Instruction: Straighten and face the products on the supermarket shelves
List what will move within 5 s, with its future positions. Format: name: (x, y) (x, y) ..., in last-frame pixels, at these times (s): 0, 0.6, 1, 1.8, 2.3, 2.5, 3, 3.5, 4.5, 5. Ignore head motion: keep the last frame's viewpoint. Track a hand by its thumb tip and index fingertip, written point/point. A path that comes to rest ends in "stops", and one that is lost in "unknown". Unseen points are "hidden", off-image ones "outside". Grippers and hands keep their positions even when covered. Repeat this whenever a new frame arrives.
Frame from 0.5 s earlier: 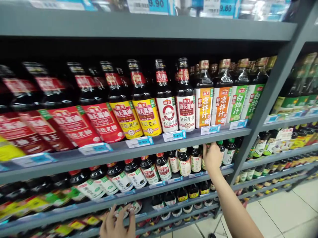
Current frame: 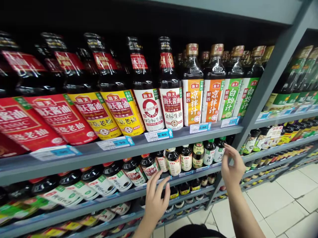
green-capped bottle with white label: (220, 151) (221, 142) (220, 150) (220, 150) (220, 150) (220, 150) hidden hidden hidden hidden
red-capped bottle with red and white label: (150, 167) (150, 167) (150, 167) (150, 167) (147, 166) (146, 167) (143, 166) stops
red-capped bottle with white and green label: (118, 177) (118, 177) (118, 177) (118, 177) (118, 177) (118, 177) (118, 177) (118, 177) (108, 181) (102, 183)
left hand: (166, 184)/(170, 178) (174, 152)/(169, 148) (174, 152)/(169, 148) (155, 204)/(158, 189) outside outside outside outside unknown
right hand: (222, 152)/(223, 145) (209, 141)/(213, 138) (223, 144)/(230, 136) (211, 153)/(218, 144) (138, 159)/(150, 151) (137, 160)/(149, 151) (114, 176)/(116, 165) (90, 173)/(107, 155) unknown

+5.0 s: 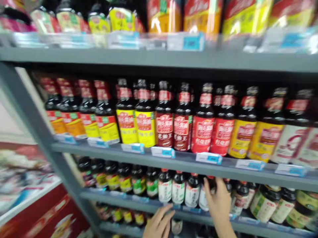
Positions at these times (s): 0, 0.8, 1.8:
red-capped bottle with white and green label: (206, 194) hidden (199, 189)
left hand: (163, 225)/(173, 215) outside (133, 167)/(128, 160)
right hand: (208, 182)/(215, 174) (142, 167)/(154, 163) outside

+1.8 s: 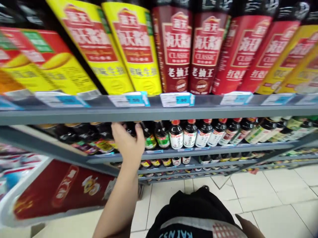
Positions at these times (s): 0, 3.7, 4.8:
right hand: (236, 220)/(235, 212) outside outside

